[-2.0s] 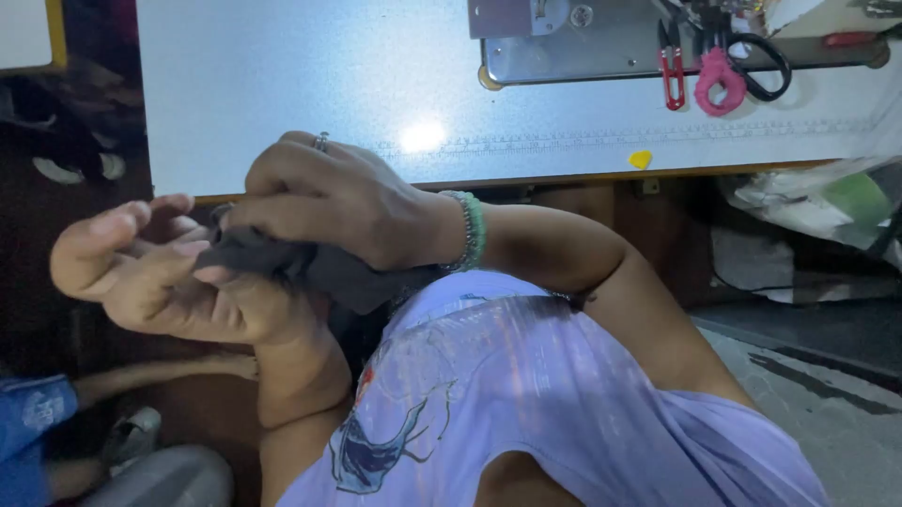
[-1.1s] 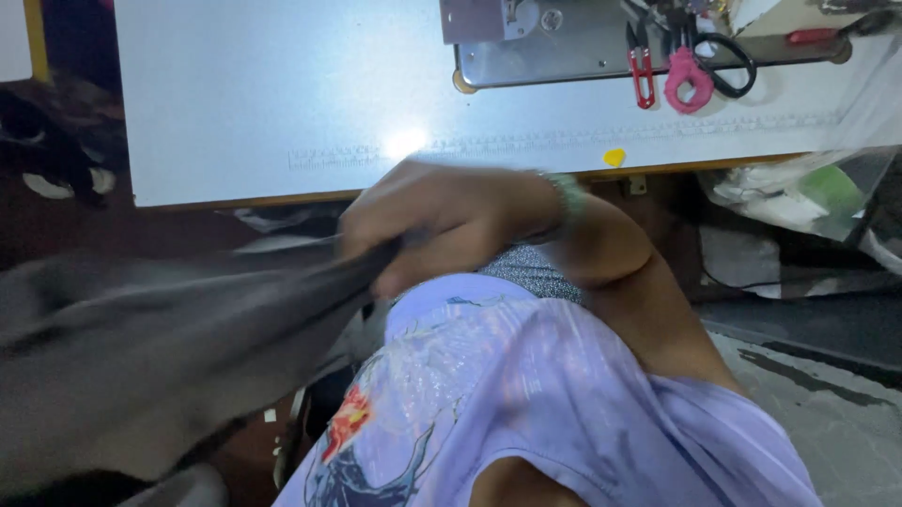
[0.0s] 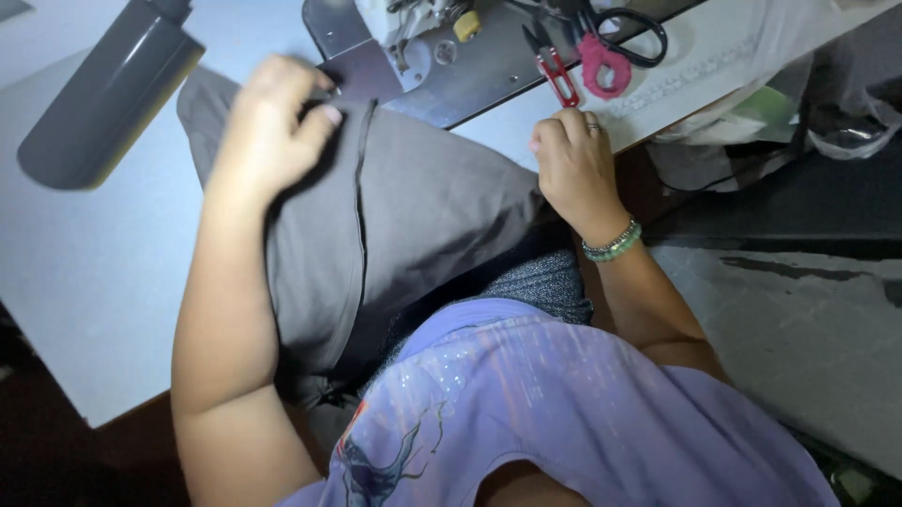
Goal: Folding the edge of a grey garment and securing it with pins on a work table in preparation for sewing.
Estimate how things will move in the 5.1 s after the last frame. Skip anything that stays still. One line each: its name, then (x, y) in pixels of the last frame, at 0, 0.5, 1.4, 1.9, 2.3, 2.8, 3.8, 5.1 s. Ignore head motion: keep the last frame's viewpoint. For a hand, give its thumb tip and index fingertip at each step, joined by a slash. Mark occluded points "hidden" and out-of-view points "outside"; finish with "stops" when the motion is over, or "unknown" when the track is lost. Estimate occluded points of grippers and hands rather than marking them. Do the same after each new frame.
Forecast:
grey garment: (374, 218) (382, 217) (364, 230) (369, 231) (370, 232) (371, 232) (358, 231) (362, 240)
left hand: (322, 110)/(319, 83) (367, 127)/(355, 114) (377, 129)/(366, 117) (365, 122)/(364, 114) (370, 125)/(370, 121) (373, 123)/(356, 87) (360, 122)/(368, 120) (239, 458)/(204, 435)

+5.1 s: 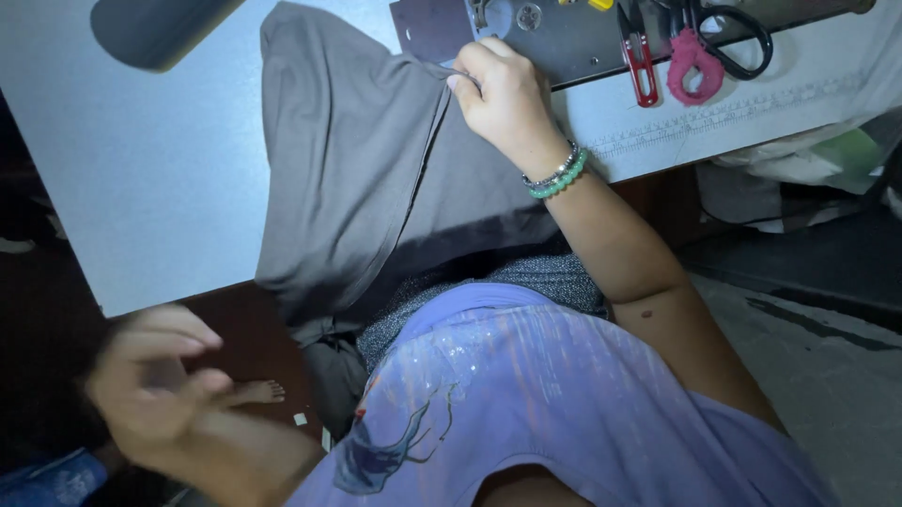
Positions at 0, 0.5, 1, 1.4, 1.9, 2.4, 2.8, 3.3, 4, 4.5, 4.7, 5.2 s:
grey garment: (388, 190) (385, 190) (294, 187) (244, 166) (338, 168) (356, 179) (377, 168) (373, 171) stops
left hand: (225, 377)/(195, 347) (284, 310)/(272, 294) outside (430, 51)/(406, 50) (370, 47)/(341, 30) (410, 77)/(431, 26) (439, 57)/(447, 12) (440, 67)/(445, 43) (447, 48)/(452, 32) (450, 52)/(457, 37) (443, 36)/(447, 35) (422, 46)/(440, 49)
right hand: (456, 78)/(466, 78) (458, 78)/(465, 75) (481, 49)/(491, 48) (471, 53)/(481, 44) (457, 51)/(470, 49) (453, 58)/(469, 48) (493, 118)/(502, 74) (560, 175)/(565, 166) (465, 56)/(469, 53) (464, 49)/(473, 50) (454, 64)/(463, 44) (488, 124)/(475, 113)

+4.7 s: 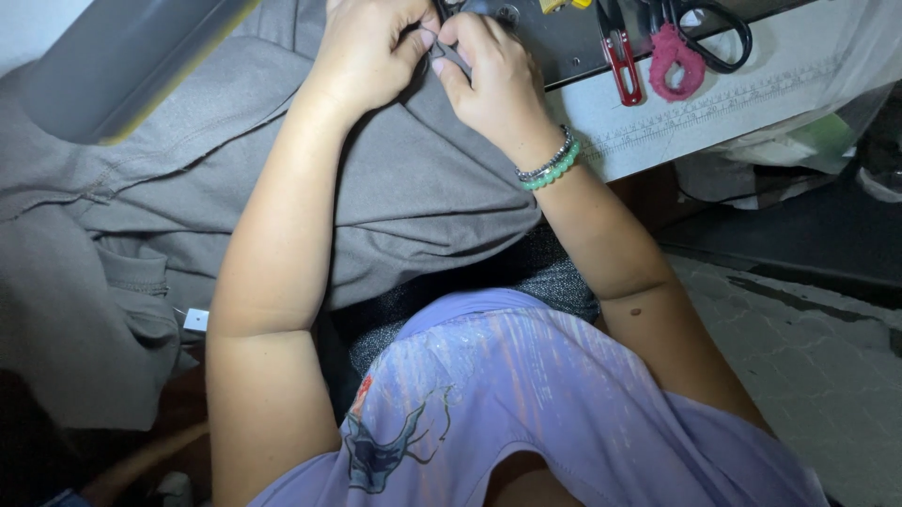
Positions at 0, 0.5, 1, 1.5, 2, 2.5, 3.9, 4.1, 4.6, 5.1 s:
left hand: (427, 35)/(432, 34) (406, 47)/(425, 49) (423, 56)/(432, 54) (413, 67)/(428, 69) (423, 79)/(430, 73) (413, 75)/(434, 72) (414, 71)/(446, 65) (427, 72)/(447, 77) (413, 76)/(448, 62) (418, 80)/(445, 73)
right hand: (441, 64)/(449, 43) (482, 127)/(467, 116) (530, 154)/(498, 148) (506, 150)/(506, 155) (520, 153)/(509, 156) (509, 134)/(516, 134) (470, 61)/(455, 42) (458, 55)/(467, 57) (457, 52)/(468, 52) (465, 63)/(450, 52)

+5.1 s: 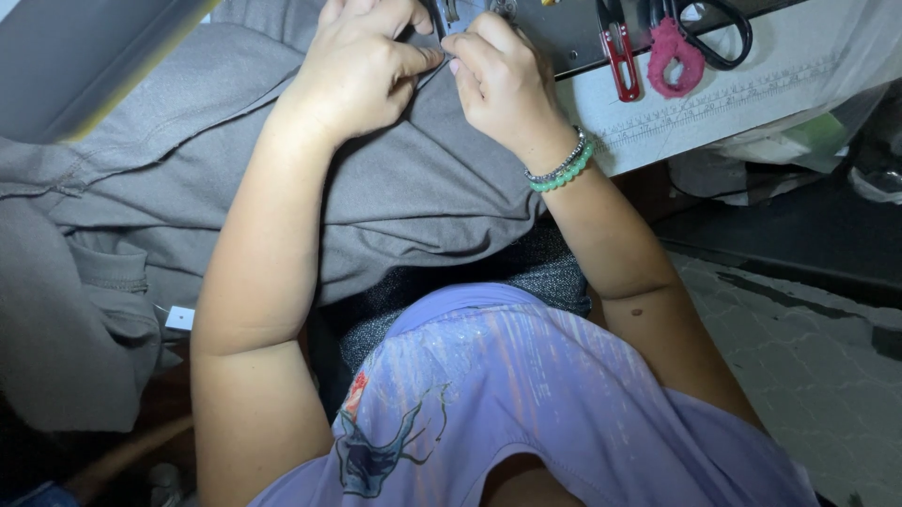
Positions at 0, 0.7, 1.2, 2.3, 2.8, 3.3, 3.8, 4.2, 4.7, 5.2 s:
left hand: (414, 72)/(442, 65) (407, 80)/(431, 48) (393, 76)/(421, 74) (411, 78)/(436, 72) (416, 78)/(433, 62) (426, 77)/(432, 48) (414, 74)/(408, 70) (405, 78)/(407, 66) (415, 84)/(416, 44) (399, 84)/(413, 32)
right hand: (463, 55)/(448, 44) (473, 68)/(441, 53) (473, 72)/(444, 54) (474, 69)/(443, 48) (453, 80)/(437, 66) (450, 133)/(432, 96) (471, 169)/(455, 162) (423, 99)/(440, 92) (421, 90)/(439, 94) (437, 78)/(448, 89)

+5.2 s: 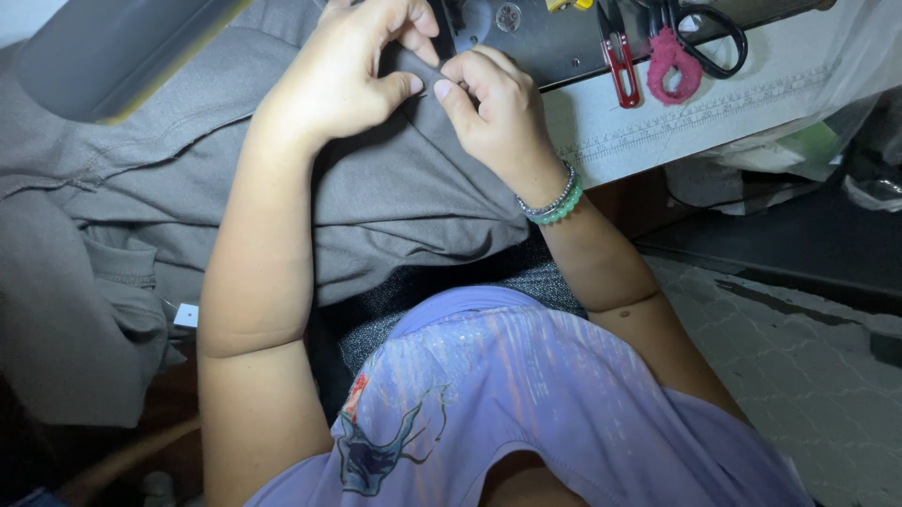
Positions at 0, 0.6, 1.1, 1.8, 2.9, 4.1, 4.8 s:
grey garment: (345, 183) (348, 182) (345, 182) (343, 183) (341, 185) (347, 184) (377, 187)
left hand: (409, 87)/(424, 36) (414, 67)/(430, 28) (414, 71)/(435, 56) (423, 82)/(440, 48) (406, 65)/(431, 52) (412, 63)/(435, 27) unknown
right hand: (446, 81)/(457, 92) (444, 79)/(447, 81) (445, 71)/(452, 80) (454, 62)/(453, 61) (448, 68)/(436, 72) (445, 76)/(462, 83) (463, 93)/(450, 58)

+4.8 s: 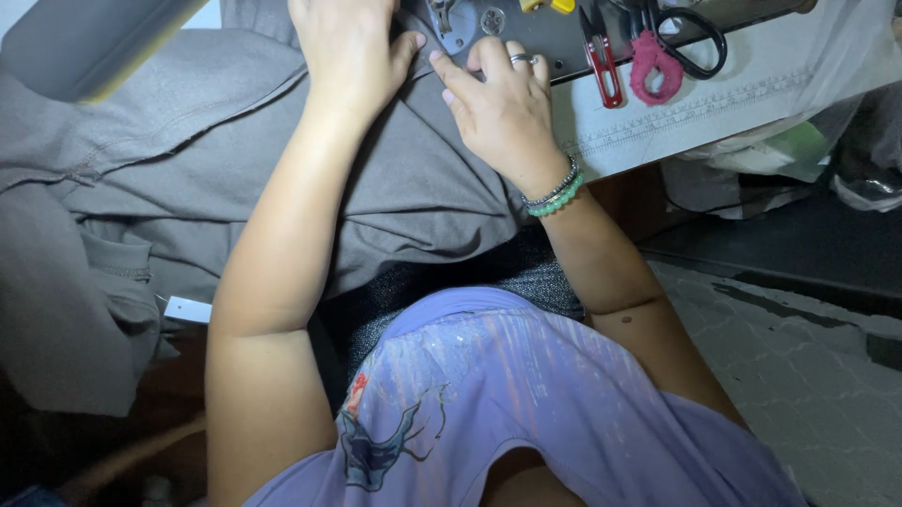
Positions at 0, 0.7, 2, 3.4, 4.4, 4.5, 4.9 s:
grey garment: (366, 183) (347, 153) (290, 131) (282, 133) stops
right hand: (450, 93)/(436, 58) (455, 81)/(451, 37) (448, 87)/(452, 46) (481, 60)/(458, 43) (473, 47)/(467, 43) (470, 45)/(464, 41) (472, 56)/(456, 44)

